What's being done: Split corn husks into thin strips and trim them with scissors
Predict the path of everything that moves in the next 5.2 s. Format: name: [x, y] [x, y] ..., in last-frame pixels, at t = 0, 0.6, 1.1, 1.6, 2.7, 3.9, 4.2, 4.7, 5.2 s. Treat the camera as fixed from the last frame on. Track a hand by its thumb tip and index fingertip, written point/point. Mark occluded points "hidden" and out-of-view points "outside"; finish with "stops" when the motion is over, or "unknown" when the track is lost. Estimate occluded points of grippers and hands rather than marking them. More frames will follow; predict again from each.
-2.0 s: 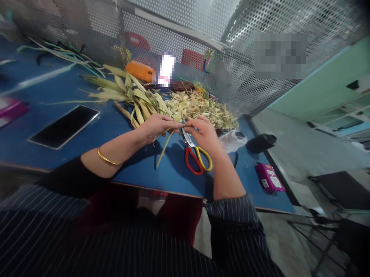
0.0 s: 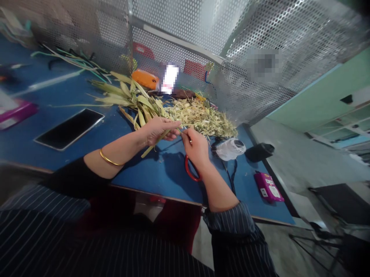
bunch of thin corn husk strips: [176, 128] [180, 133] [180, 137] [178, 131] [175, 132] [182, 144] [181, 133] [182, 139] [175, 134]
left hand: [182, 123]/[178, 129] [186, 128]/[182, 138] [187, 138]/[184, 142] [184, 126]/[185, 128] [182, 127]/[181, 129] [186, 145]/[183, 150] [182, 126]/[183, 134] [186, 137]/[183, 140] [180, 127]/[182, 127]
right hand: [182, 134]/[181, 138] [189, 127]/[187, 131] [193, 126]/[191, 131] [175, 136]/[173, 142] [178, 137]/[178, 144] [187, 130]/[186, 134] [195, 124]/[190, 136] [192, 127]/[191, 133] [174, 136]/[173, 143]

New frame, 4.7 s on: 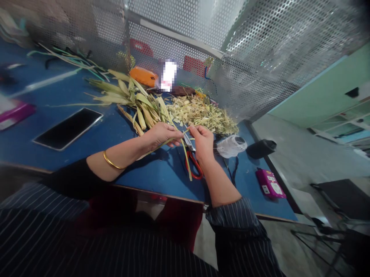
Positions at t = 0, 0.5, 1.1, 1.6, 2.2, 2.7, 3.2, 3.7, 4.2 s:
bunch of thin corn husk strips: [182, 137] [174, 132] [178, 132] [180, 126] [177, 129] [181, 132] [182, 133] [183, 123] [190, 121]
left hand: [186, 134]/[183, 138] [180, 125]/[182, 124] [185, 127]/[182, 126] [182, 122]/[182, 120] [185, 127]/[180, 128] [187, 130]/[181, 130] [187, 131]/[183, 132] [181, 130]/[186, 122] [182, 125]/[189, 118]
right hand: [192, 125]/[191, 130] [173, 134]/[173, 141] [178, 135]/[179, 142] [183, 134]/[183, 140] [191, 125]/[190, 128] [196, 124]/[195, 128] [197, 123]/[195, 128] [185, 128]/[186, 128] [195, 124]/[194, 129]

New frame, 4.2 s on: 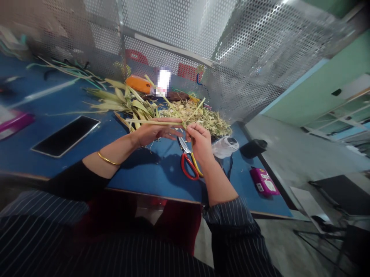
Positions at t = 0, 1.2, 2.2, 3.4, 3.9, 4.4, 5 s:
bunch of thin corn husk strips: [183, 125] [178, 135] [173, 131] [167, 131] [170, 133] [175, 137] [177, 133]
left hand: [176, 129]/[183, 122] [177, 133]/[180, 132] [173, 126]/[173, 130] [168, 125]/[171, 126] [176, 132]/[176, 134] [178, 134]/[180, 139] [175, 131]/[177, 132]
right hand: [188, 127]/[188, 132] [176, 134]/[175, 136] [197, 126]/[190, 125] [168, 146]/[169, 146] [164, 148]/[161, 149] [181, 131]/[181, 135] [180, 131]/[181, 136]

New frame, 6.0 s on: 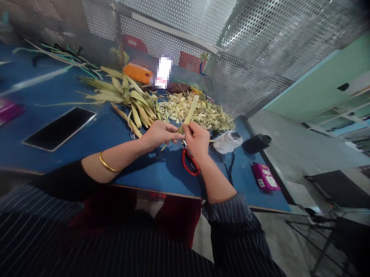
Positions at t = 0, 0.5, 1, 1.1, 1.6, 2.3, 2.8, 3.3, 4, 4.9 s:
bunch of thin corn husk strips: [182, 130] [174, 124] [175, 124] [175, 124] [174, 129] [176, 135] [182, 145] [180, 143] [178, 134] [171, 130]
left hand: [184, 138]/[181, 140] [176, 120]/[173, 124] [176, 124]/[176, 126] [177, 125]/[177, 127] [176, 128]/[172, 126] [176, 138]/[177, 134] [180, 150]/[181, 154] [184, 146]/[180, 151] [182, 136]/[180, 140] [177, 126]/[169, 130]
right hand: [183, 125]/[186, 135] [180, 129]/[179, 128] [195, 118]/[190, 119] [200, 117]/[195, 116] [183, 130]/[182, 136] [179, 130]/[180, 136] [194, 119]/[193, 127] [193, 118]/[189, 124] [183, 124]/[182, 126] [167, 140]/[164, 139]

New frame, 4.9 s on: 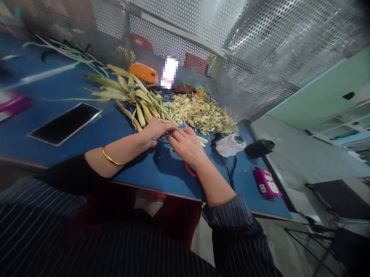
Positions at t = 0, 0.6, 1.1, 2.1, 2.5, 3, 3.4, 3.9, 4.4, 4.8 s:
bunch of thin corn husk strips: [175, 131] [174, 129] [178, 125] [183, 134] [184, 140] [184, 141] [187, 142] [183, 130] [184, 139] [177, 131]
left hand: [181, 126]/[173, 131] [179, 125]/[178, 128] [181, 121]/[178, 128] [186, 134]/[176, 141] [187, 145]/[178, 149] [187, 139]/[178, 148] [191, 148]/[188, 156] [187, 131]/[187, 136] [190, 138]/[189, 144] [184, 124]/[185, 124]
right hand: [171, 141]/[168, 139] [168, 146]/[165, 148] [182, 130]/[181, 133] [189, 124]/[190, 133] [181, 129]/[182, 130] [182, 129]/[181, 134] [186, 128]/[187, 131] [196, 119]/[191, 129] [190, 123]/[187, 130] [175, 132]/[180, 141]

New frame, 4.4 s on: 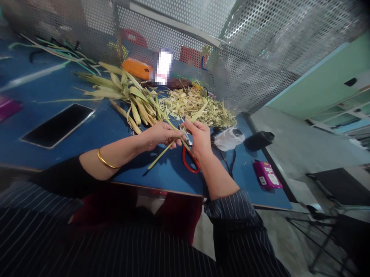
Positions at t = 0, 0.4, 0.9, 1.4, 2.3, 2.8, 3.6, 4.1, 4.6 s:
bunch of thin corn husk strips: [180, 135] [173, 127] [173, 124] [176, 123] [176, 130] [178, 134] [180, 138] [173, 127] [171, 126]
left hand: [186, 134]/[185, 140] [180, 120]/[180, 120] [177, 117]/[177, 119] [179, 118]/[180, 121] [183, 131]/[180, 136] [183, 138]/[179, 140] [183, 141]/[180, 146] [178, 122]/[181, 122] [178, 122]/[178, 120]
right hand: [186, 118]/[184, 125] [171, 128]/[177, 138] [172, 131]/[174, 143] [175, 128]/[178, 130] [181, 122]/[180, 125] [186, 119]/[187, 133] [180, 123]/[179, 129] [168, 130]/[170, 138] [169, 133]/[170, 140]

